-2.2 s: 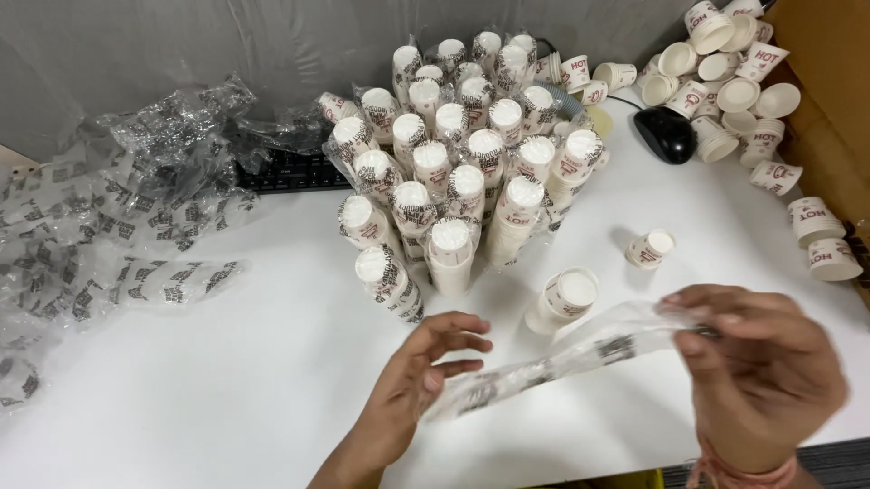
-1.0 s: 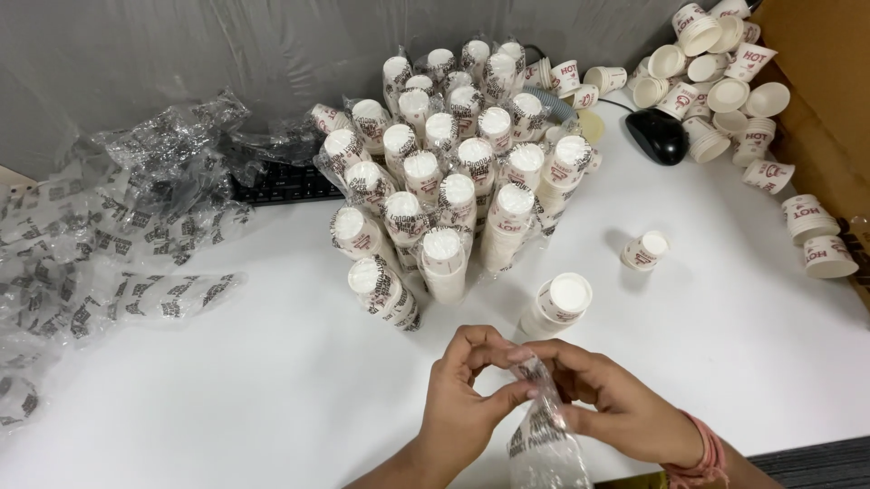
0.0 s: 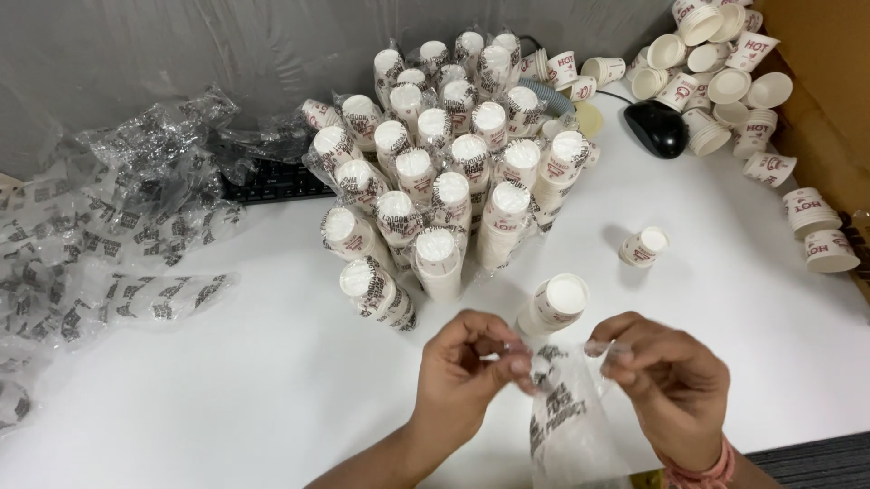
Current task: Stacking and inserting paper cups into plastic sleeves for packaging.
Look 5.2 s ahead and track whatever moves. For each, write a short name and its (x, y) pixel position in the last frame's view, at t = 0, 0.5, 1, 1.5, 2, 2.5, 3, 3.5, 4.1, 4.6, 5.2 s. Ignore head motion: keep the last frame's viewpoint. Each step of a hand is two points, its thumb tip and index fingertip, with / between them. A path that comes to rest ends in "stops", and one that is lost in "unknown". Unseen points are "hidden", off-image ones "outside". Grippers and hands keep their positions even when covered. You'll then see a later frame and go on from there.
clear printed plastic sleeve: (568, 421) (649, 357) (595, 266) (566, 302) (561, 313) (576, 335) (585, 330) (602, 377) (581, 380) (592, 376) (610, 345)
tall stack of paper cups: (555, 304) (555, 304) (555, 304) (555, 304) (563, 314) (580, 335) (588, 328) (608, 377) (583, 381) (591, 377) (608, 345)
left hand: (527, 361)/(519, 339) (535, 286)/(533, 275) (530, 297)/(533, 291) (519, 325)/(527, 304) (569, 349)/(548, 295) (600, 390)/(598, 349) (596, 391)/(602, 354) (577, 386)/(587, 314) (582, 375)/(585, 305) (578, 352)/(603, 290) (609, 318)/(631, 293)
right hand: (610, 380)/(611, 363) (588, 299)/(590, 281) (582, 302)/(572, 288) (573, 335)/(574, 338) (577, 355)/(572, 335) (587, 392)/(621, 391) (613, 412)/(639, 416) (638, 368)/(643, 354) (614, 362)/(617, 355) (631, 365)/(607, 362) (593, 368)/(616, 351)

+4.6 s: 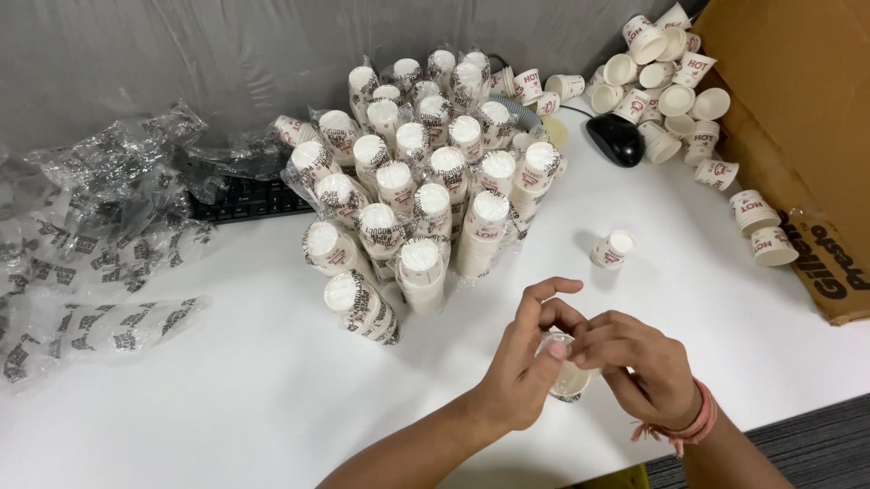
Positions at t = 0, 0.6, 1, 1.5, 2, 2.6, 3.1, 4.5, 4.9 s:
clear printed plastic sleeve: (565, 369) (580, 339) (558, 366) (503, 307) (476, 293) (453, 298) stops
tall stack of paper cups: (565, 369) (579, 338) (558, 366) (500, 307) (474, 293) (453, 298) stops
short stack of paper cups: (613, 250) (613, 250) (613, 250) (613, 250) (613, 250) (615, 244) (557, 302) (537, 309) (531, 316)
white paper cup with red print: (558, 162) (558, 162) (558, 162) (558, 162) (558, 162) (558, 162) (558, 162) (565, 185) (555, 314)
left hand: (553, 346)/(572, 286) (579, 311)/(596, 287) (585, 337)/(579, 282) (520, 318)/(497, 270) (498, 321)/(478, 251) (581, 362)/(578, 345) (554, 333)/(532, 290) (538, 333)/(525, 285) (537, 334)/(526, 292)
right hand: (601, 355)/(579, 354) (567, 361)/(586, 344) (603, 285)/(579, 288) (508, 333)/(505, 306) (460, 324)/(455, 290) (591, 255)/(615, 216) (559, 314)/(548, 282) (550, 197)/(558, 172) (553, 328)/(551, 294)

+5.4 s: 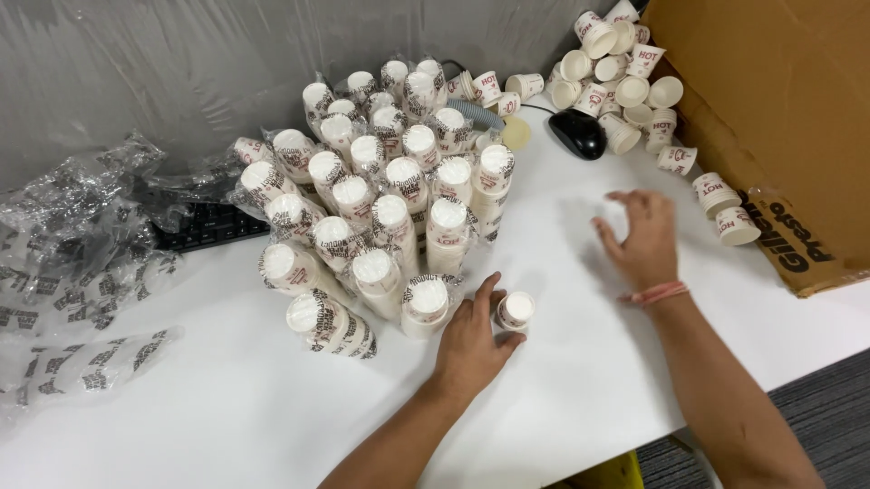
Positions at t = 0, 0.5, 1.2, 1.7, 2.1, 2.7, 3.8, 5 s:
short stack of paper cups: (514, 311) (516, 311) (517, 315) (519, 318) (521, 319) (522, 327) (516, 328) (527, 324)
few nested HOT paper cups: (715, 193) (721, 186) (622, 212) (618, 232) (616, 236) (616, 235) (551, 318) (559, 314)
few nested HOT paper cups: (737, 225) (737, 225) (737, 225) (737, 225) (577, 296) (527, 320) (524, 324) (535, 320)
left hand: (520, 341)/(494, 275) (524, 339)/(496, 275) (525, 337)/(509, 295) (525, 340)/(511, 299) (526, 345)/(513, 302) (536, 357)/(498, 273) (546, 355)/(528, 298) (539, 353)/(514, 292)
right hand: (597, 228)/(611, 203) (692, 212)/(713, 190) (621, 221)/(632, 194) (606, 251)/(615, 218) (568, 315)/(583, 295) (611, 253)/(626, 216) (541, 348)/(536, 300) (548, 331)/(552, 290)

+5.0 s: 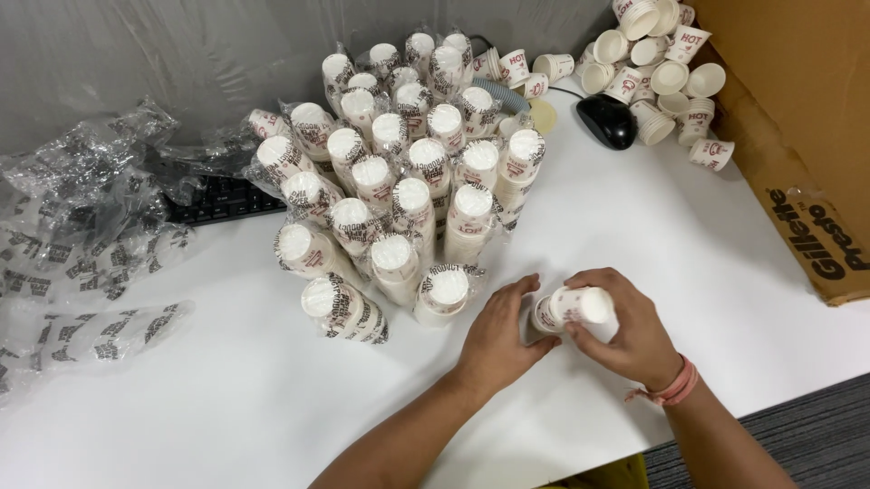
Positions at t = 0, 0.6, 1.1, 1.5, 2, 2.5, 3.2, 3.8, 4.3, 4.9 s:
few nested HOT paper cups: (582, 307) (563, 312) (563, 312) hidden hidden hidden hidden hidden hidden hidden
white paper cup with red print: (711, 153) (716, 150) (655, 165) (570, 303) (567, 307) (566, 308) hidden hidden hidden hidden
few nested HOT paper cups: (651, 122) (651, 122) (651, 122) (651, 122) (651, 122) (662, 146) (588, 296) (579, 304) (574, 309) (563, 308)
right hand: (568, 324)/(574, 282) (677, 192)/(699, 154) (640, 170)/(657, 151) (579, 324)/(573, 288) (632, 170)/(655, 135) (640, 165)/(675, 149) (575, 330)/(570, 281) (570, 337)/(559, 291) (564, 342)/(552, 295) (558, 339)/(546, 295)

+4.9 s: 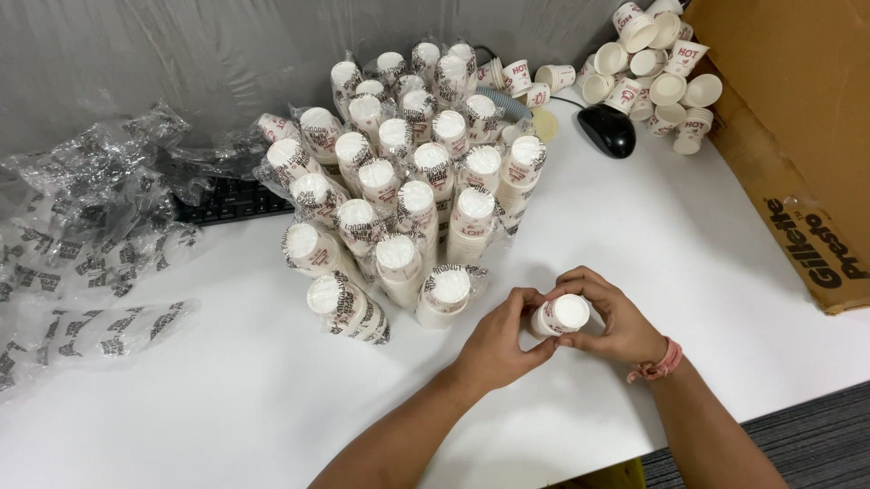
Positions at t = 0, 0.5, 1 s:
short stack of paper cups: (549, 319) (556, 317) (531, 284)
few nested HOT paper cups: (565, 314) (569, 309) (540, 271)
left hand: (557, 344)/(538, 300) (554, 347)/(533, 282) (440, 461)/(439, 401)
right hand: (560, 345)/(549, 301) (556, 347)/(545, 296) (545, 310)/(547, 283)

